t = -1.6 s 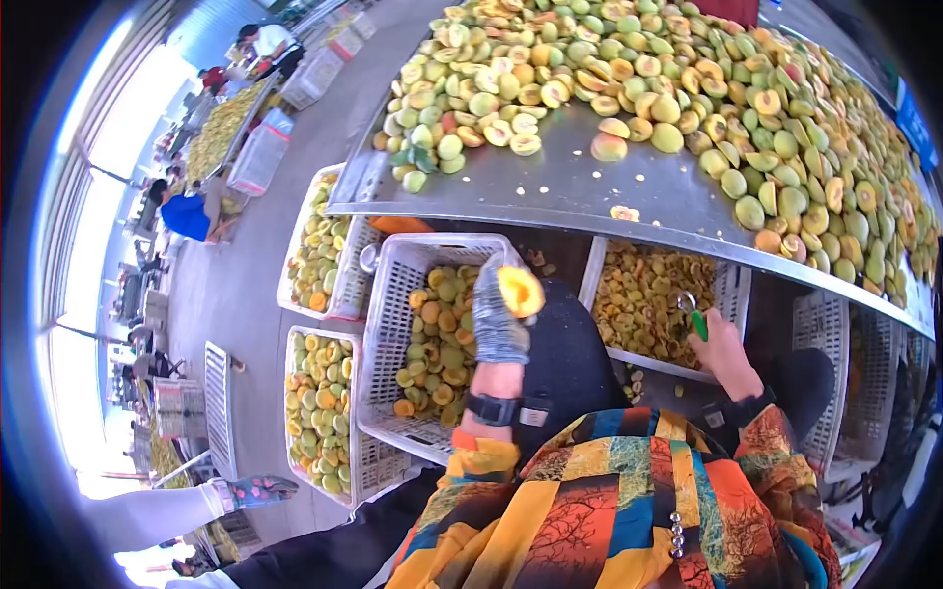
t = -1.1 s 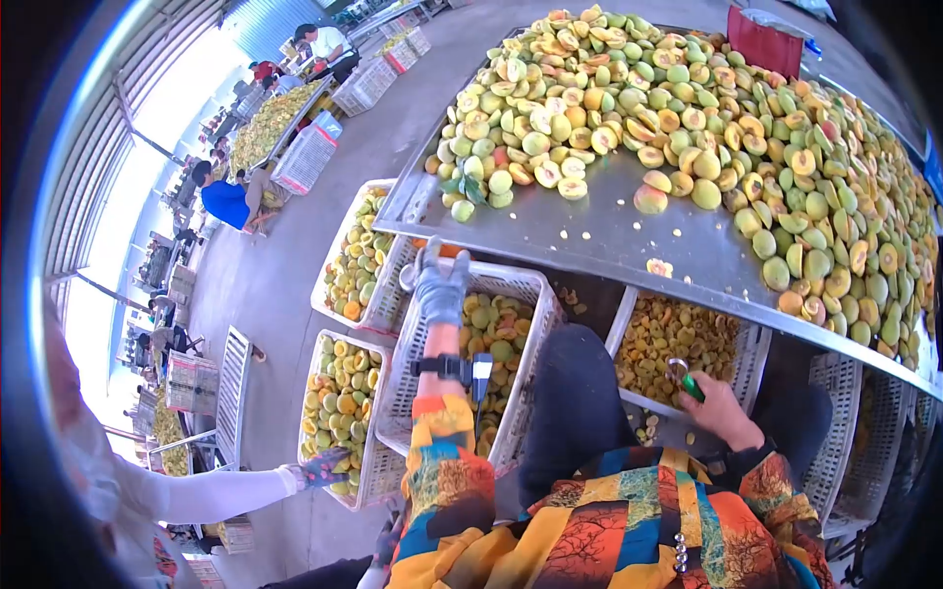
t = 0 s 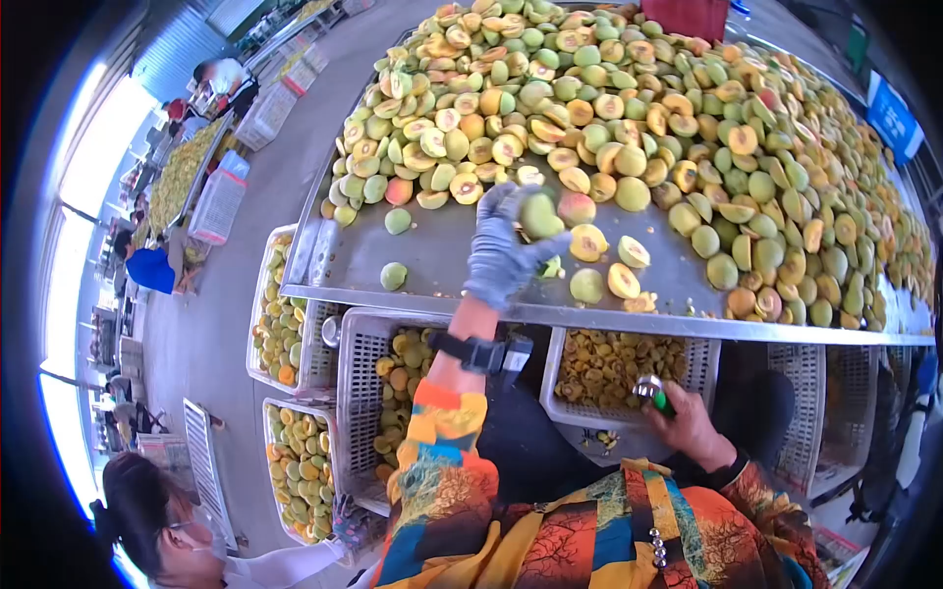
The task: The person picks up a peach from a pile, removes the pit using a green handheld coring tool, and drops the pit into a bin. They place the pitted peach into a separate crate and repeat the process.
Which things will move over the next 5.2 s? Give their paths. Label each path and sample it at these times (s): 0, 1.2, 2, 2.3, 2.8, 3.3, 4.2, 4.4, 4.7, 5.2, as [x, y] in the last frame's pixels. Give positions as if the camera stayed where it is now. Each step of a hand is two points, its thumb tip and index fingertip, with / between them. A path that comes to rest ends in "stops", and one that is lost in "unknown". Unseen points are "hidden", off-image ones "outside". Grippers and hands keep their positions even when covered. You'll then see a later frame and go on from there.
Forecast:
green-handled coring tool: [657, 396] [688, 389] [664, 392] [608, 400] [602, 430] [593, 416] [576, 428] [574, 419] [577, 418] [579, 435]
yellow-green peach half: [541, 216] [649, 399] [633, 403] [588, 407] [573, 399] [574, 403] [561, 413] [563, 408] [569, 407] [571, 425]
left hand: [565, 241]/[533, 184] [637, 392]/[644, 377] [608, 395]/[586, 356] [558, 375]/[603, 368] [539, 373]/[576, 374] [551, 380]/[571, 373] [552, 378]/[562, 377] [539, 377]/[556, 373] [545, 381]/[556, 373] [570, 389]/[580, 388]
right hand: [649, 409]/[654, 389] [658, 403]/[659, 382] [629, 415]/[639, 386] [600, 423]/[622, 387] [610, 448]/[621, 432] [597, 432]/[613, 427] [587, 453]/[594, 440] [579, 448]/[587, 434] [583, 445]/[592, 433] [590, 459]/[588, 445]

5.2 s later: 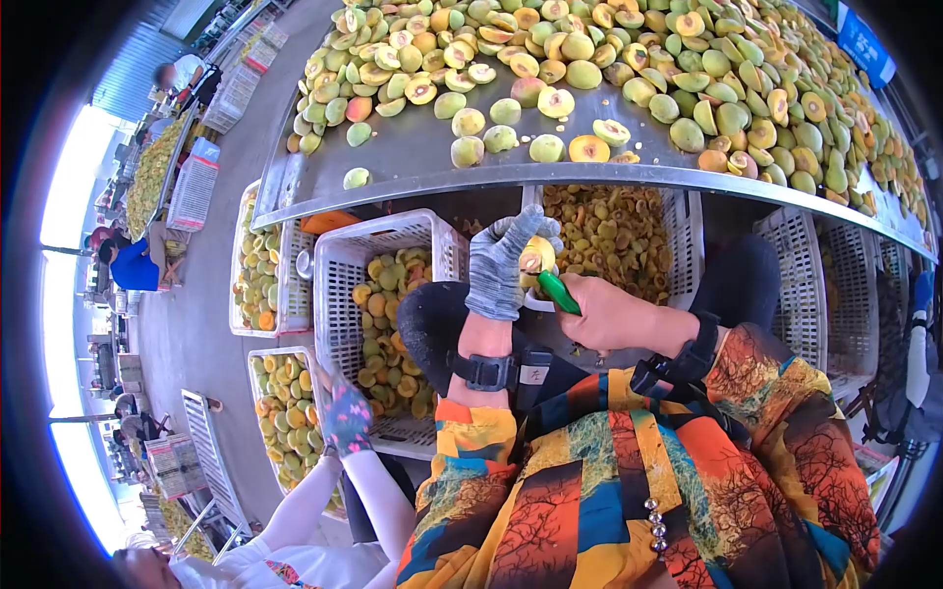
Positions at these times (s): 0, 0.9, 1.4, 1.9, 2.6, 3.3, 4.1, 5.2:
green-handled coring tool: [551, 284] [548, 282] [556, 286] [541, 298] [584, 243] [618, 222] [639, 222] [614, 232]
yellow-green peach half: [536, 261] [540, 247] [541, 256] [524, 262] [542, 245] [433, 296] hidden hidden
pale green peach half: [467, 152] [467, 152] [467, 152] [467, 152] [467, 152] [467, 152] [487, 134] hidden
left hand: [527, 213]/[540, 219] [518, 202]/[540, 212] [520, 205]/[548, 225] [498, 219]/[532, 243] [504, 219]/[538, 214] [430, 279]/[419, 264] [477, 133]/[475, 103] [375, 191]/[362, 178]
right hand: [568, 312]/[564, 298] [552, 331]/[552, 324] [568, 319]/[561, 316] [555, 337]/[545, 331] [583, 254]/[596, 262] [618, 240]/[635, 240] [638, 245]/[640, 225] [612, 250]/[613, 227]

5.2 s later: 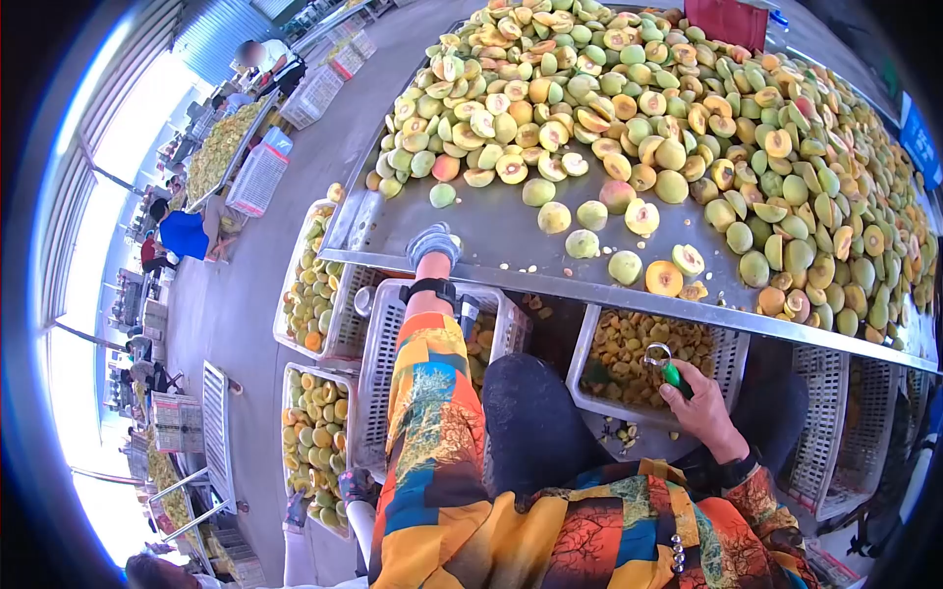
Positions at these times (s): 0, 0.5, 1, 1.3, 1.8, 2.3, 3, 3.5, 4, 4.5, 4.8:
green-handled coring tool: [669, 373] [651, 351] [633, 378] [631, 383] [618, 396] [624, 401] [649, 388] [624, 378] [651, 357] [681, 361] [690, 370]
small green peach half: [451, 244] [568, 312] [606, 361] [610, 363] [603, 372] [612, 373] [594, 363] [593, 376] [580, 410] hidden hidden
left hand: [451, 262]/[440, 244] [536, 288]/[568, 280] [598, 343]/[612, 331] [596, 342]/[615, 332] [599, 337]/[621, 353] [603, 335]/[625, 360] [570, 326]/[604, 341] [575, 335]/[609, 351] [577, 384]/[587, 376] [537, 279]/[521, 254] [607, 251]/[601, 229]
right hand: [664, 389]/[669, 366] [657, 370]/[662, 356] [636, 396]/[650, 394] [634, 397]/[644, 403] [620, 411]/[631, 412] [628, 413]/[627, 433] [653, 397]/[642, 422] [628, 388]/[641, 391] [645, 376]/[662, 378] [676, 378]/[690, 369] [686, 391]/[695, 375]

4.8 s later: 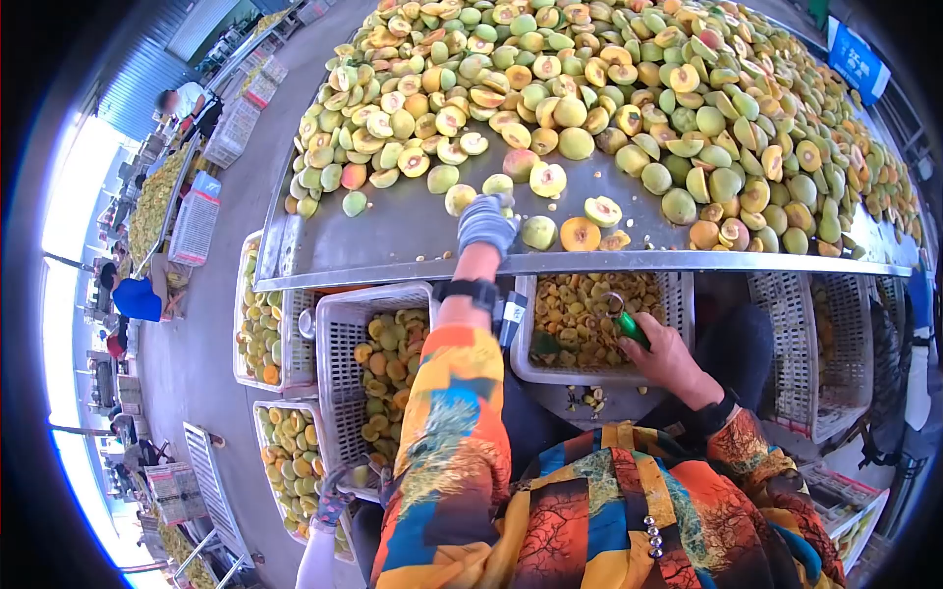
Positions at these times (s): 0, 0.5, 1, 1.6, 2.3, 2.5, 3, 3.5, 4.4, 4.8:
green-handled coring tool: [625, 321] [557, 328] [551, 356] [586, 330] [588, 333] [601, 309] [566, 337] [634, 273] [635, 290] [583, 334]
pale green peach half: [502, 205] [515, 307] [529, 343] [521, 330] [544, 332] [531, 337] [541, 344] [487, 354] hidden hidden
yellow-green peach half: [538, 233] [538, 233] [538, 233] [538, 233] [538, 233] [538, 233] [538, 233] [538, 233] [557, 248] [558, 318]
left hand: [517, 220]/[508, 200] [463, 278]/[510, 266] [481, 300]/[540, 314] [482, 294]/[527, 295] [519, 305]/[539, 303] [495, 305]/[535, 304] [514, 314]/[538, 313] [467, 323]/[487, 321] [542, 244]/[546, 215] [520, 288]/[562, 286]
right hand: [625, 343]/[632, 324] [559, 349]/[573, 340] [556, 366]/[569, 365] [582, 337]/[585, 346] [567, 355]/[570, 351] [596, 317]/[612, 317] [567, 344]/[583, 348] [626, 285]/[645, 289] [636, 311]/[642, 305] [586, 347]/[598, 346]

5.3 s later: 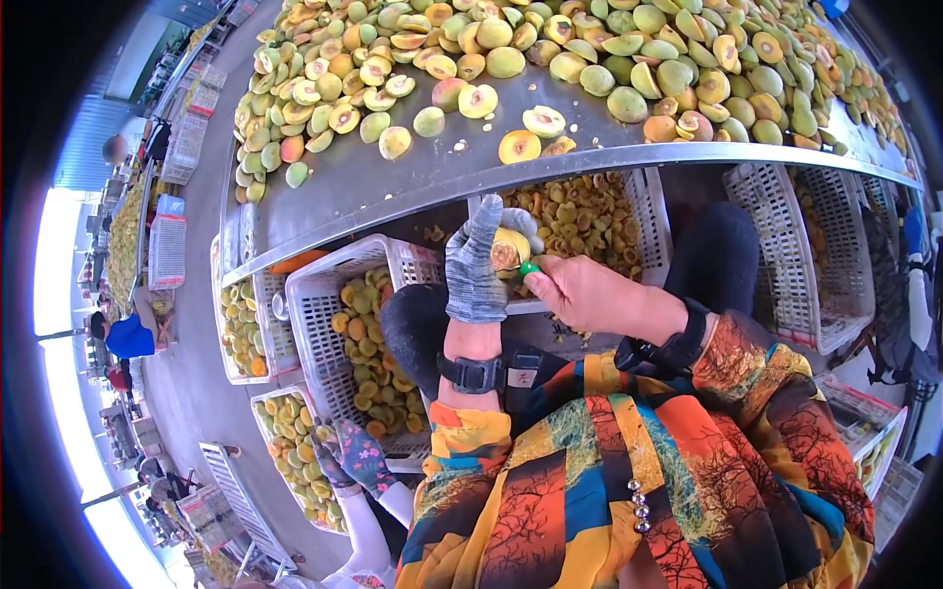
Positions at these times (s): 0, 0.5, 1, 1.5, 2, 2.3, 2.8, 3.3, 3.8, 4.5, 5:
green-handled coring tool: [526, 268] [525, 277] [527, 248] [586, 219] [610, 226] [548, 207] [518, 241] [520, 279] [555, 246] [463, 302] [586, 241]
yellow peach half: [395, 143] [395, 143] [395, 143] [395, 143] [402, 139] [427, 153] [489, 230] [504, 263] [488, 252] [436, 285] hidden
left hand: [488, 204]/[516, 217] [458, 202]/[504, 212] [447, 219]/[490, 224] [370, 303]/[355, 286] [410, 143]/[404, 120] [402, 154]/[415, 131] [443, 207]/[473, 191] [479, 216]/[505, 233] [449, 226]/[484, 218] [366, 275]/[431, 253] [337, 193]/[311, 173]
right hand: [530, 277]/[542, 282] [525, 265]/[526, 310] [526, 257]/[542, 258] [583, 227]/[602, 223] [610, 243]/[612, 220] [554, 223]/[555, 209] [522, 258]/[544, 253] [523, 290]/[540, 292] [549, 257]/[561, 246] [466, 323]/[479, 316] [580, 263]/[594, 255]

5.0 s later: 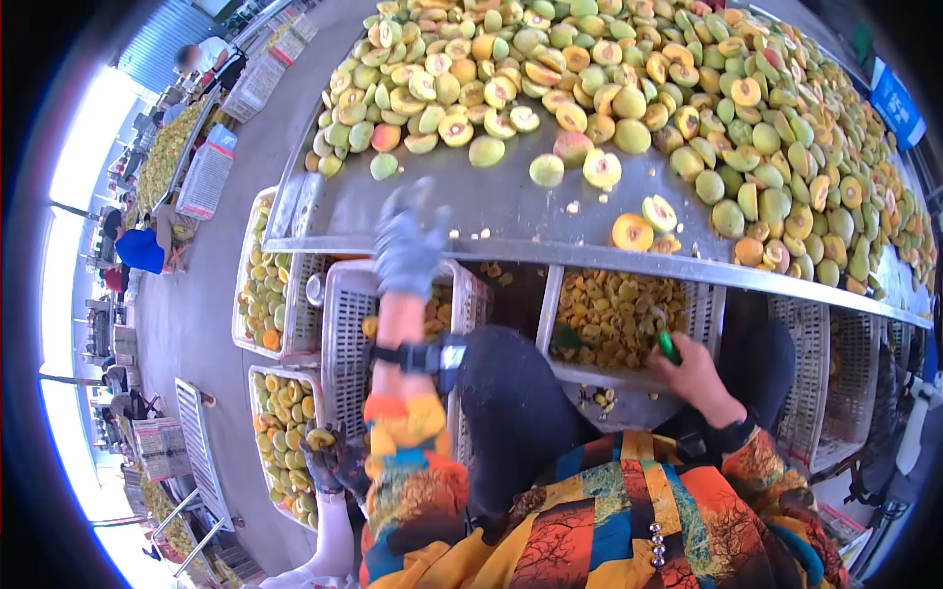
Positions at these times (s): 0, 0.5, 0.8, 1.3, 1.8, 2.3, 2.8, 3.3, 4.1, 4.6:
green-handled coring tool: [665, 340] [662, 332] [588, 313] [580, 340] [545, 374] [546, 378] [548, 392] [635, 336] [577, 380] [600, 340]
large yellow-green peach half: [486, 150] [506, 182] [516, 312] [539, 350] [518, 355] [531, 364] [538, 365] [559, 332] [564, 351] [574, 331]
left hand: [445, 214]/[422, 180] [519, 157]/[510, 153] [465, 271]/[528, 278] [499, 345]/[510, 307] [455, 335]/[509, 315] [510, 326]/[526, 323] [512, 321]/[540, 329] [521, 306]/[552, 308] [518, 310]/[572, 317] [529, 295]/[577, 291]
right hand: [655, 359]/[667, 354] [655, 349]/[659, 345] [573, 335]/[582, 308] [542, 350]/[550, 354] [550, 386]/[560, 381] [550, 381]/[561, 388] [552, 384]/[555, 420] [629, 336]/[631, 353] [576, 394]/[595, 384] [586, 358]/[588, 337]

